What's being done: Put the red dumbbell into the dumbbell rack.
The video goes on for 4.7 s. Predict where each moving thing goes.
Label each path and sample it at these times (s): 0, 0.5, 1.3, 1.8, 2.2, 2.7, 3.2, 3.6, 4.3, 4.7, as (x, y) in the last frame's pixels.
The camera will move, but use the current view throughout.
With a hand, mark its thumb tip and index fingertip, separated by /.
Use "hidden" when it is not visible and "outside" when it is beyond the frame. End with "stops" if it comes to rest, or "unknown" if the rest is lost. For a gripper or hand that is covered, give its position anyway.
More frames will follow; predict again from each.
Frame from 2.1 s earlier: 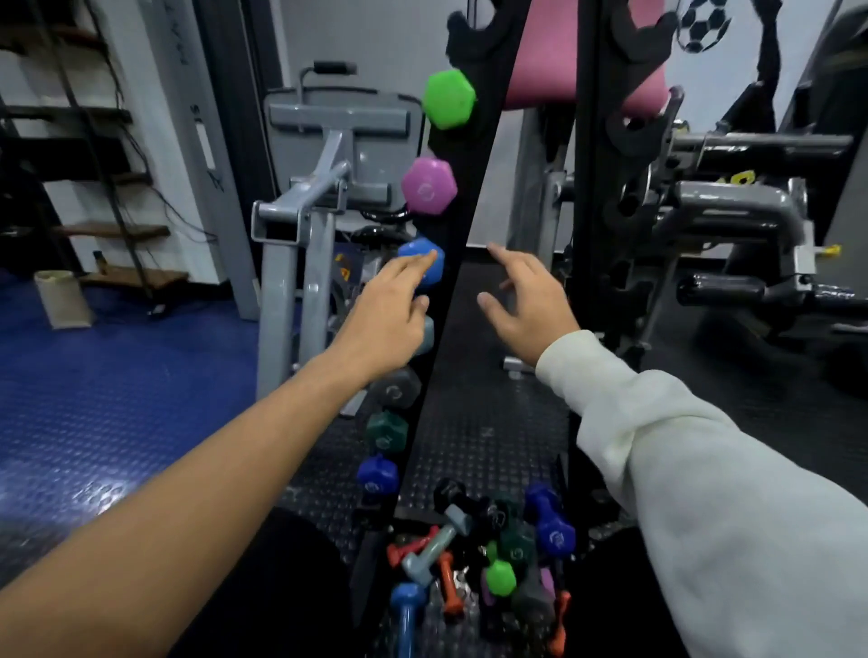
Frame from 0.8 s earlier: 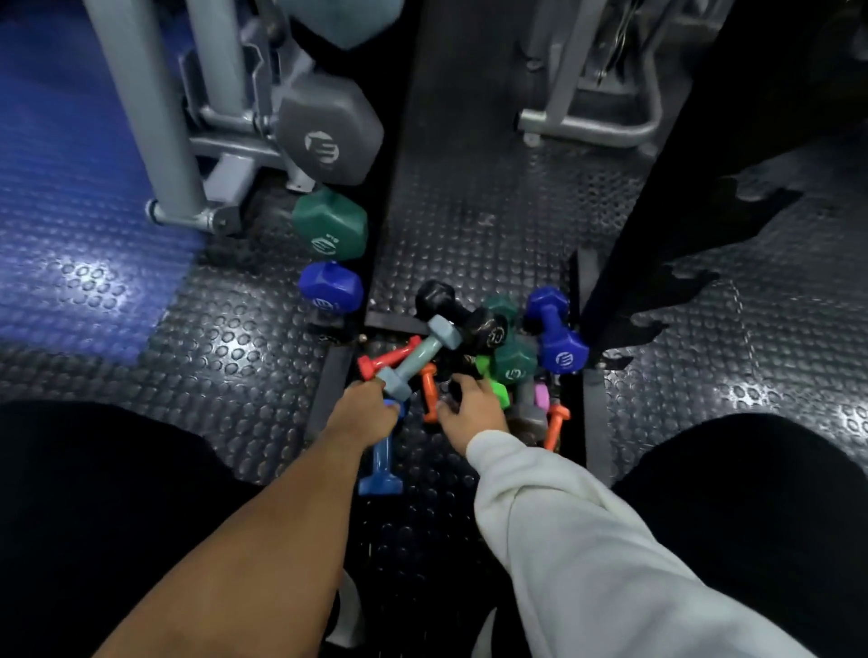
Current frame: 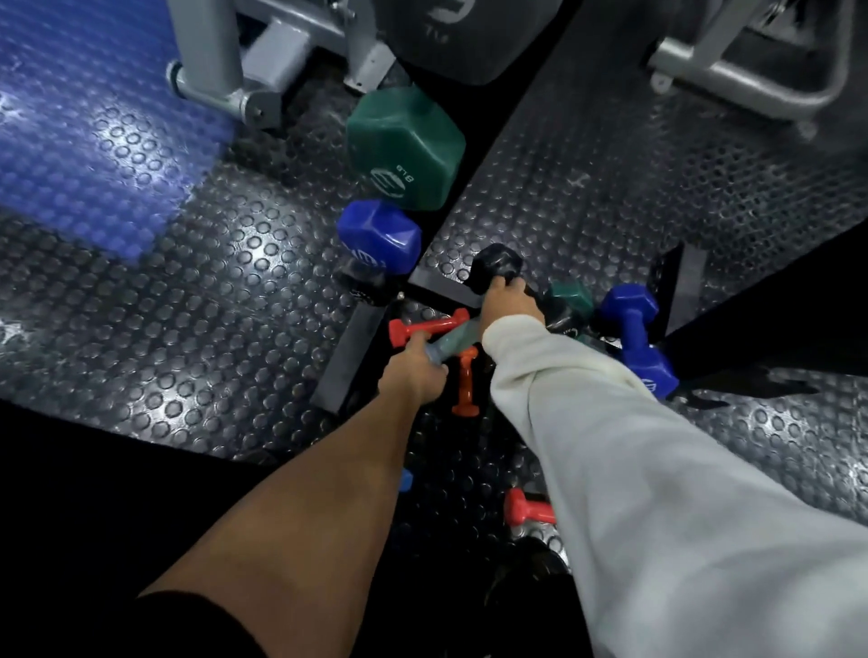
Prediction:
gray-blue dumbbell: (457, 339) (458, 338) (464, 404) (477, 456) (470, 455) stops
red dumbbell: (429, 327) (429, 327) (429, 327) (429, 327) (429, 327) (433, 323) (432, 323) (439, 328) (475, 320) (544, 297)
left hand: (447, 370)/(434, 338) (437, 367)/(432, 345) (415, 411)/(429, 384) (437, 468)/(450, 437) (445, 422)/(451, 415) (421, 339)/(419, 312) (418, 336)/(409, 322) (427, 344)/(419, 322) (440, 342)/(453, 316) (496, 319)/(525, 282)
right hand: (498, 309)/(502, 293) (496, 301)/(507, 287) (497, 416)/(511, 416) (519, 472)/(532, 474) (504, 445)/(522, 434) (449, 344)/(456, 335) (452, 334)/(458, 303) (467, 329)/(461, 310) (521, 331)/(520, 307) (623, 323)/(661, 278)

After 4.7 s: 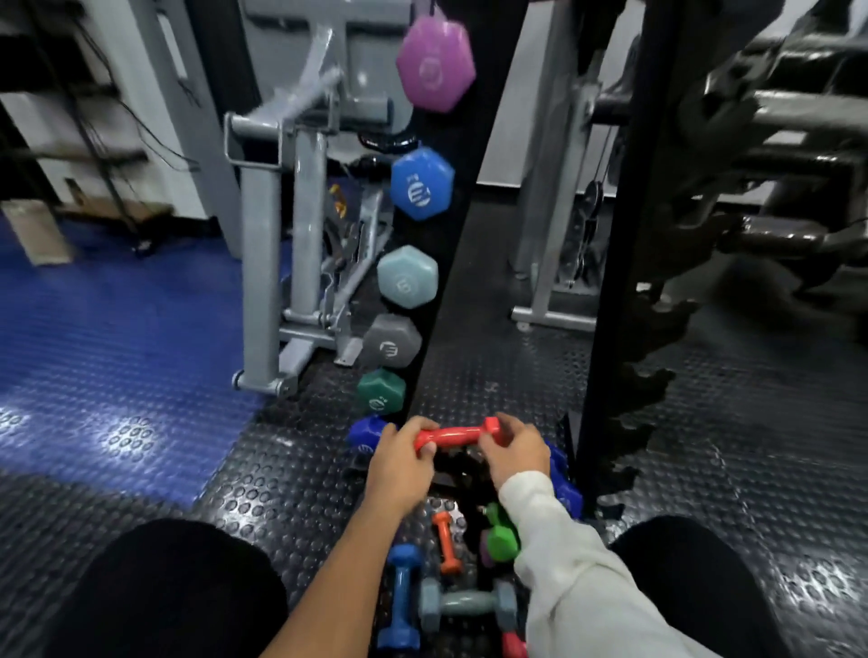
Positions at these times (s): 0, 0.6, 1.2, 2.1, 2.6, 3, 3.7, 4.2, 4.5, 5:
red dumbbell: (454, 436) (478, 270) outside outside outside outside outside outside outside outside
left hand: (429, 443)/(437, 425) (438, 284)/(409, 242) outside outside outside outside outside outside outside outside
right hand: (479, 432)/(494, 414) (518, 277)/(537, 238) outside outside outside outside outside outside outside outside

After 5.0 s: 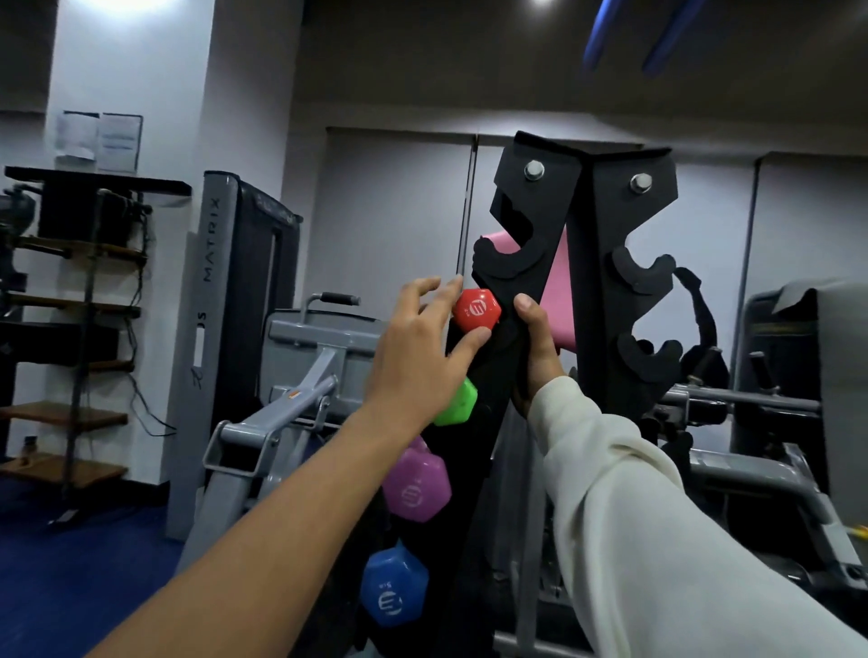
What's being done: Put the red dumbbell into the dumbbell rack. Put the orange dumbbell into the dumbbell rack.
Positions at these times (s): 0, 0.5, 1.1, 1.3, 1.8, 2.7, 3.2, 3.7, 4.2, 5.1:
left hand: (485, 326)/(454, 273) (499, 325)/(468, 276) (426, 283)/(448, 301) (442, 262)/(496, 307) (474, 301)/(487, 319) (426, 373)/(415, 337) (440, 453)/(428, 398) outside outside outside
right hand: (509, 296)/(473, 307) (511, 297)/(471, 305) (498, 320)/(521, 279) (462, 336)/(471, 279) (477, 340)/(477, 286) (490, 395)/(499, 330) (502, 468)/(515, 399) outside outside outside

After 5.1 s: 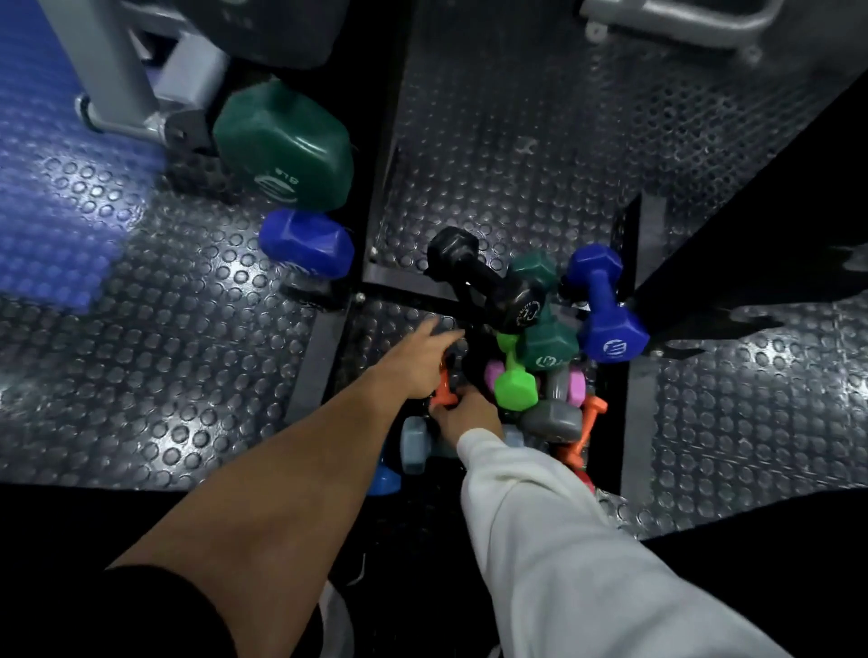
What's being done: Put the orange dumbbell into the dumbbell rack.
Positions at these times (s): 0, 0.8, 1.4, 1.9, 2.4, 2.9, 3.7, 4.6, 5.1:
orange dumbbell: (443, 387) (423, 364) (438, 344) (510, 169) hidden hidden hidden hidden hidden
left hand: (428, 366)/(457, 330) (387, 364)/(408, 341) (392, 371)/(400, 336) (411, 221)/(398, 120) unknown
right hand: (432, 402)/(446, 401) (448, 387)/(438, 371) (480, 340)/(479, 311) (613, 173)/(670, 67) unknown

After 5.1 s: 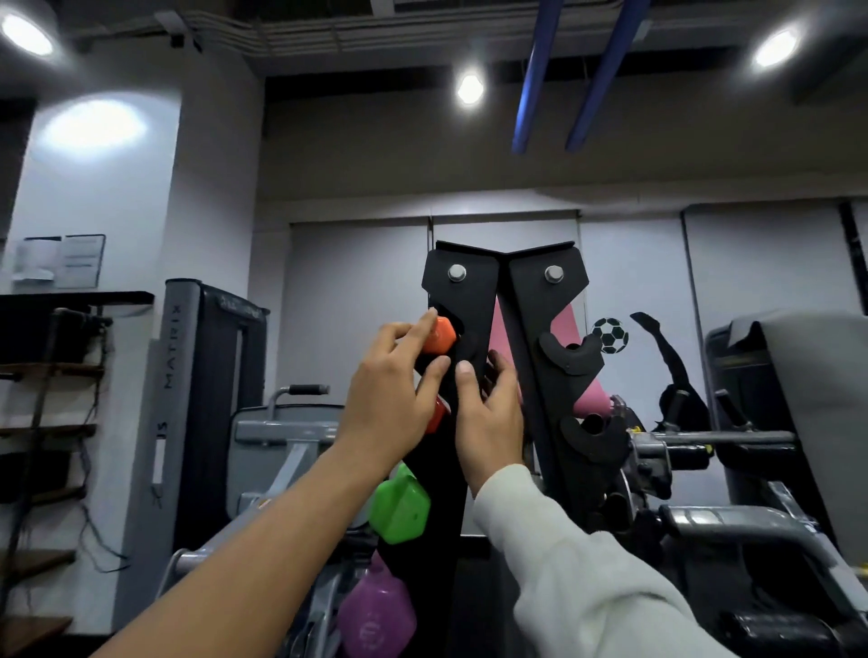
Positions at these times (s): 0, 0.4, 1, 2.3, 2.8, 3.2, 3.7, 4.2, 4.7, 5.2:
left hand: (440, 356)/(429, 308) (449, 336)/(427, 299) (442, 346)/(429, 318) (445, 346)/(426, 307) (443, 346)/(425, 305) (440, 362)/(422, 303) (423, 464)/(397, 397) outside outside outside
right hand: (464, 364)/(486, 344) (466, 318)/(442, 333) (463, 323)/(433, 329) (466, 324)/(430, 331) (463, 325)/(428, 333) (469, 326)/(439, 346) (471, 438)/(494, 427) outside/(499, 651) outside outside

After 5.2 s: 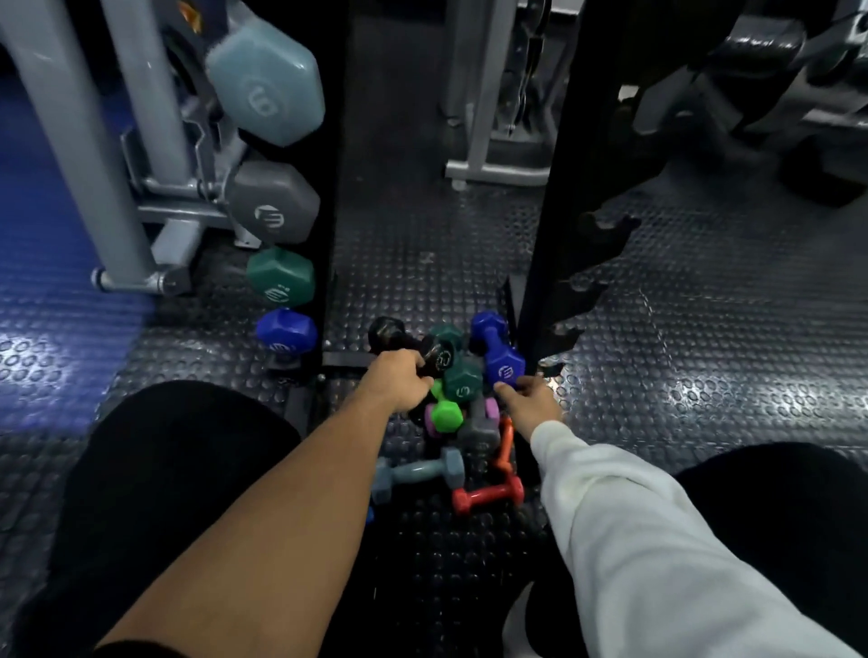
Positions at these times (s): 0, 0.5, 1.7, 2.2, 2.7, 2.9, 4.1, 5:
orange dumbbell: (506, 445) (506, 445) (506, 445) (504, 449) (500, 458) (500, 456) (516, 358) outside
left hand: (432, 379)/(421, 365) (450, 421)/(437, 402) (493, 482)/(456, 425) (504, 469)/(496, 460) (516, 474)/(511, 484) (523, 468)/(520, 479) (503, 364)/(506, 371) outside
right hand: (495, 386)/(511, 385) (485, 427)/(500, 428) (470, 435)/(495, 431) (506, 427)/(512, 421) (507, 438)/(503, 420) (509, 435)/(506, 419) (543, 355)/(561, 346) outside

